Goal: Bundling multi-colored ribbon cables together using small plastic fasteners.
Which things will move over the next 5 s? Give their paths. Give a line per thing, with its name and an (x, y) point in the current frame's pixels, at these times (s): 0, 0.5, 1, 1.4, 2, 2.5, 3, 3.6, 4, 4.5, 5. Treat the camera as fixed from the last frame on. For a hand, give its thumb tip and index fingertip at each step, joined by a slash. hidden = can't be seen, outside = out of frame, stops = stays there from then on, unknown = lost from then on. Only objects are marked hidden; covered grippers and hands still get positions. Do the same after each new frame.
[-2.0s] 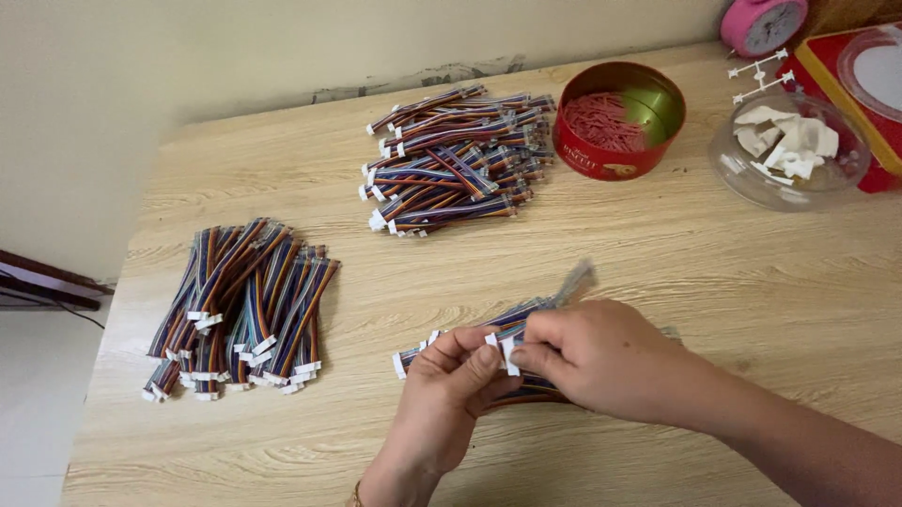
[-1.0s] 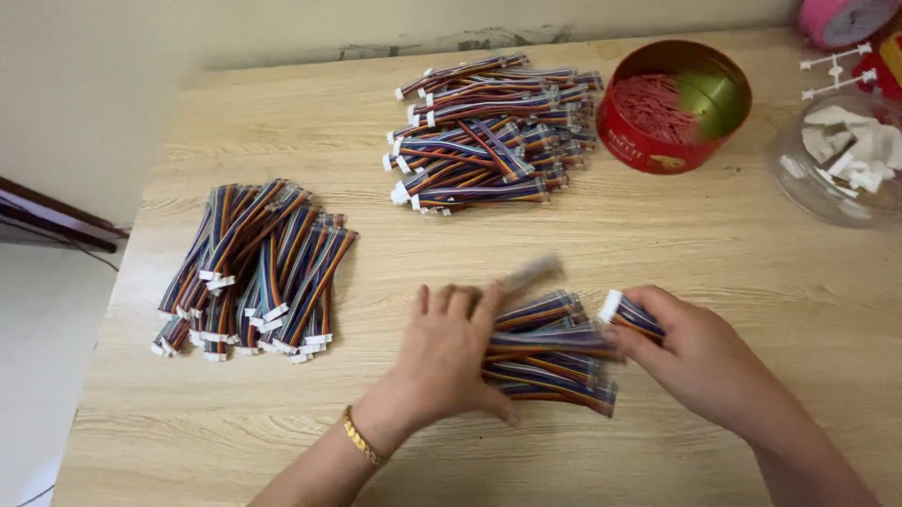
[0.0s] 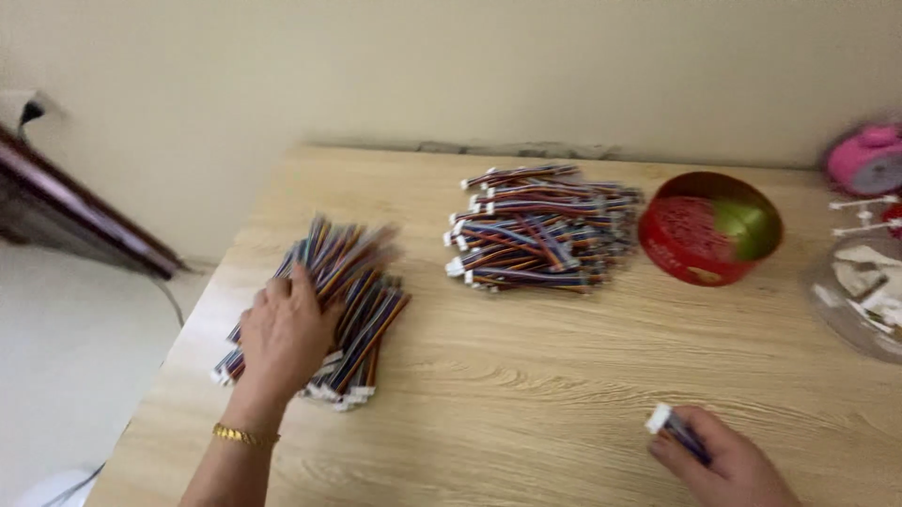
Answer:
multi-colored ribbon cable: (693, 442) (686, 398) (629, 385) (570, 360) (574, 376) (566, 357) (569, 356) (565, 356) (566, 360) (603, 359) (579, 354)
round red biscuit tin: (709, 228) (709, 228) (709, 228) (709, 228) (709, 228) (709, 228) (709, 228) (768, 191) (769, 205) stops
handful of pink plastic fasteners: (688, 230) (688, 230) (688, 230) (688, 230) (672, 208) (766, 253) (721, 377) stops
small pink plastic fastener: hidden hidden hidden hidden hidden hidden hidden hidden (700, 330) (746, 335) (724, 393)
left hand: (334, 293)/(297, 260) (525, 289)/(514, 253) (579, 362)/(582, 368) (504, 363)/(507, 360) (503, 358)/(501, 355) (504, 362)/(506, 357) (513, 364)/(515, 361) (504, 365)/(506, 362) (509, 371)/(512, 367) (516, 370)/(525, 371) (509, 365)/(518, 371)
right hand: (655, 444)/(665, 427) (663, 393)/(654, 399) (613, 383)/(621, 363) (616, 359)/(626, 364) (677, 221)/(673, 200) (759, 251)/(747, 238) (738, 310)/(737, 312) (741, 226)/(760, 201) (704, 325)/(703, 321) (736, 329)/(737, 322) (733, 401)/(745, 363)

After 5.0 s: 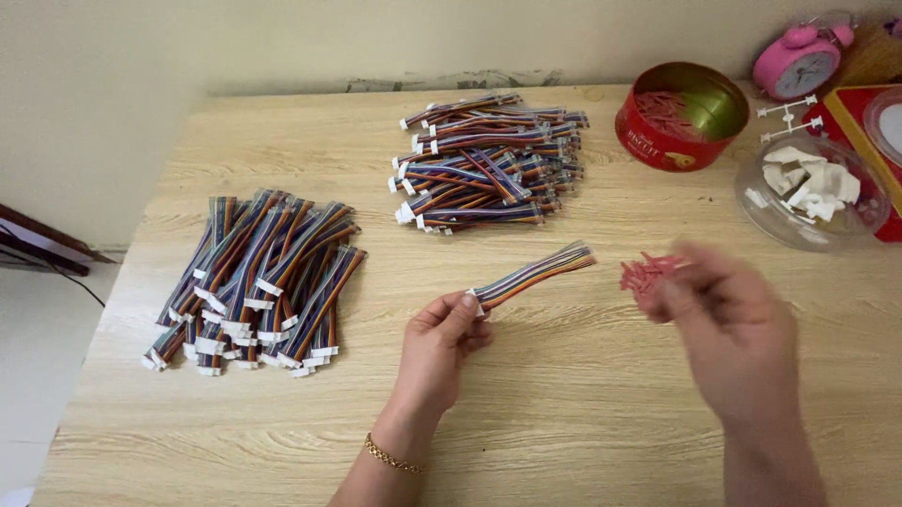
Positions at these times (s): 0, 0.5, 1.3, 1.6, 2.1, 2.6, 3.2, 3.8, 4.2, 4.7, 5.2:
multi-colored ribbon cable: (531, 276) (563, 292) (579, 327) (566, 335) (590, 332) (589, 335) (586, 332) (587, 338) (582, 336) (558, 337) (524, 314)
small pink plastic fastener: (660, 282) (511, 321) hidden hidden (518, 328) hidden hidden (521, 331) hidden hidden hidden
left hand: (467, 298)/(476, 302) (487, 312)/(500, 315) (505, 326)/(516, 327) (501, 325)/(512, 331) (501, 321)/(519, 320) (516, 332)/(519, 335) (515, 325)/(516, 328) (512, 337)/(519, 322) (513, 345)/(516, 330) (487, 345)/(486, 326) (453, 330)/(458, 314)
right hand: (668, 287)/(675, 251) (511, 344)/(511, 303) (515, 346)/(507, 310) (513, 353)/(514, 318) (523, 346)/(517, 317) (530, 353)/(521, 322) (530, 351)/(517, 319) (526, 353)/(521, 320) (525, 352)/(512, 321) (503, 353)/(491, 326) (469, 342)/(456, 311)

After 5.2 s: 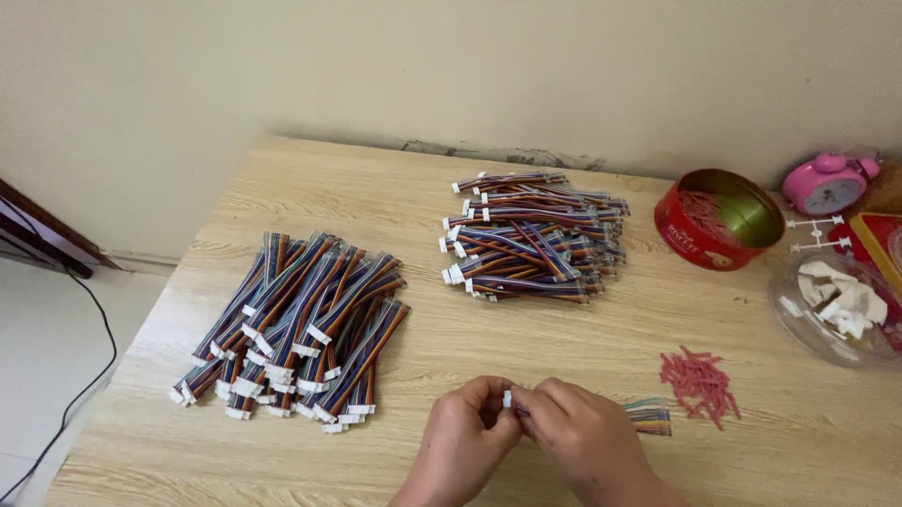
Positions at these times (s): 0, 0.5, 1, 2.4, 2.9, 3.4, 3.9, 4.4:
multi-colored ribbon cable: (589, 410) (575, 411) (520, 434) (562, 377) (620, 426) (629, 452) (635, 466) (620, 463)
multi-colored ribbon cable: hidden hidden (516, 197) (621, 226) (685, 495) (702, 506) outside outside
small pink plastic fastener: hidden hidden hidden hidden (544, 433) (569, 478) (572, 497) (571, 491)
left hand: (512, 414)/(516, 396) (501, 409)/(500, 394) (505, 438)/(512, 422) (489, 379)/(492, 376) (543, 440)/(549, 434) (567, 489)/(576, 470) (566, 492)/(581, 496) (565, 482)/(581, 484)
right hand: (526, 429)/(518, 394) (523, 416)/(506, 381) (480, 207)/(482, 197) (587, 238)/(586, 226) (603, 484)/(611, 475) (598, 494)/(620, 495) outside (599, 498)/(605, 496)

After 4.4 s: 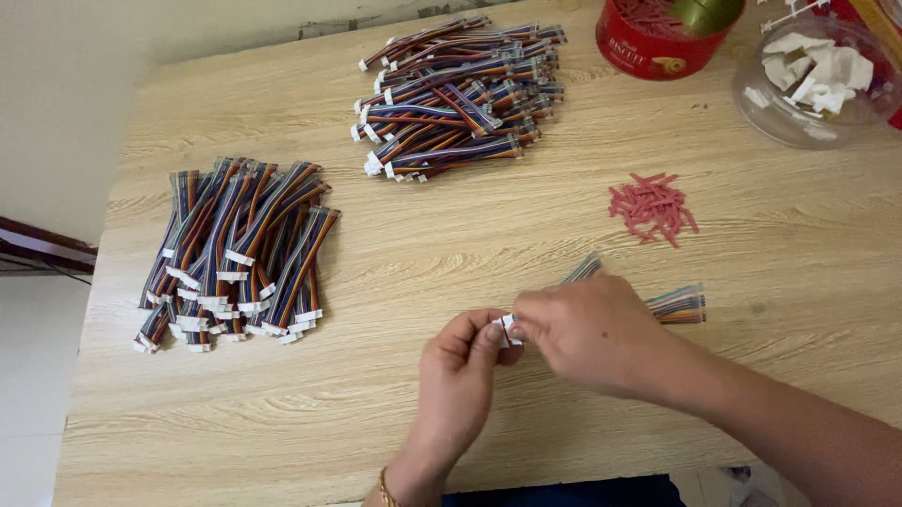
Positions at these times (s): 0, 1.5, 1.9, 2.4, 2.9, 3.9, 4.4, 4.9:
multi-colored ribbon cable: (552, 296) (494, 322) stops
multi-colored ribbon cable: (606, 317) (614, 274) (720, 235) (682, 214) (680, 210) (696, 207) (669, 198) (672, 191)
multi-colored ribbon cable: hidden hidden (413, 130) (409, 130) (426, 198) (466, 268) (477, 275) (482, 276)
left hand: (497, 325)/(514, 323) (386, 240)/(377, 235) (363, 134)/(357, 142) (353, 153)/(343, 137) (429, 255)/(423, 236) (422, 303)/(416, 286) (432, 313)/(428, 294) (435, 314)/(433, 296)
right hand: (520, 327)/(529, 325) (577, 295)/(582, 274) (679, 236)/(700, 229) (620, 205)/(617, 191) (610, 212)/(618, 201) (628, 193)/(638, 191) (603, 200)/(605, 188) (607, 199)/(607, 193)

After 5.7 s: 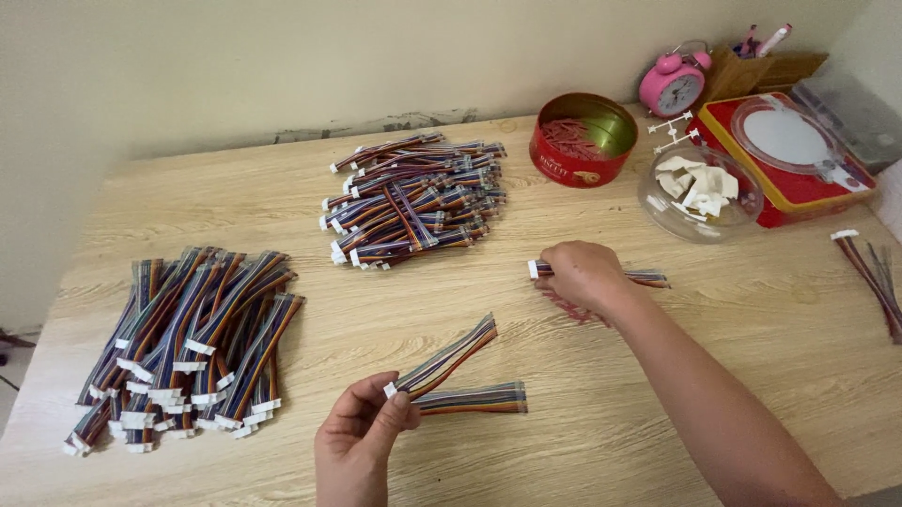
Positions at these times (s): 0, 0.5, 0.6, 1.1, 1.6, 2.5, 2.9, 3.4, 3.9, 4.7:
multi-colored ribbon cable: (599, 275) (586, 265) (587, 263) (518, 363) (491, 382) (528, 385) (526, 386) (533, 392) (533, 385) (531, 378)
multi-colored ribbon cable: (444, 358) (456, 343) (462, 342) (487, 324) (474, 335) (504, 355) (505, 354) (525, 352) (520, 351) (509, 351)
small pink plastic fastener: hidden hidden (567, 276) (471, 368) (448, 383) hidden hidden hidden hidden (454, 375)
left hand: (400, 398)/(396, 378) (396, 379)/(402, 363) (401, 376)/(406, 361) (421, 372)/(422, 358) (422, 375)/(420, 357) (437, 386)/(435, 363) (438, 381)/(442, 362) (446, 384)/(446, 363) (448, 378)/(431, 341) (439, 372)/(433, 343)
right hand: (537, 286)/(548, 278) (565, 274)/(566, 260) (565, 275)/(566, 260) (478, 374)/(474, 371) (460, 403)/(442, 369) (477, 403)/(433, 370) (467, 408)/(441, 371) (471, 402)/(448, 376) (480, 391)/(451, 365) (474, 397)/(453, 356)

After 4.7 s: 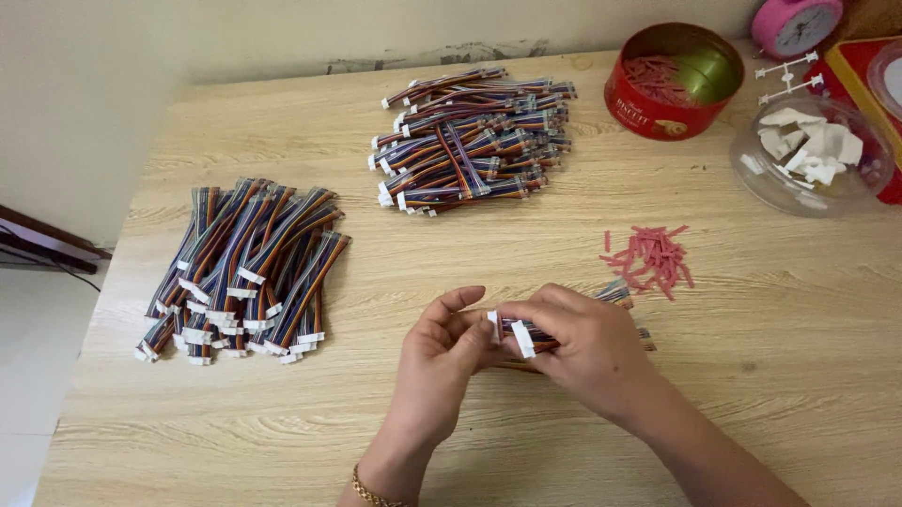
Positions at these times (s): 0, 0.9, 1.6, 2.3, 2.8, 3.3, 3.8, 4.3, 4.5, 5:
multi-colored ribbon cable: (582, 338) (592, 309) (574, 313) (616, 336) (607, 337) (617, 348) (615, 348) (640, 267) (656, 231) (661, 233)
multi-colored ribbon cable: (561, 308) (569, 310) (564, 311) (547, 309) (548, 306) (557, 309) (568, 317) (514, 330) stops
small pink plastic fastener: (499, 327) (492, 322) (490, 328) (509, 336) (503, 329) (505, 342) (506, 343) hidden hidden hidden
left hand: (484, 322)/(480, 292) (479, 317)/(486, 304) (479, 325)/(483, 312) (501, 337)/(504, 323) (492, 328)/(495, 315) (495, 338)/(500, 324) (489, 340)/(495, 326) (438, 329)/(427, 306) (404, 213)/(396, 200) (420, 128)/(419, 117)
right hand: (518, 351)/(500, 307) (517, 362)/(518, 283) (521, 352)/(526, 325) (526, 337)/(548, 337) (521, 330)/(540, 332) (527, 348)/(548, 346) (526, 348)/(546, 345) (596, 282)/(616, 266) (622, 245)/(640, 240) (633, 236)/(649, 234)

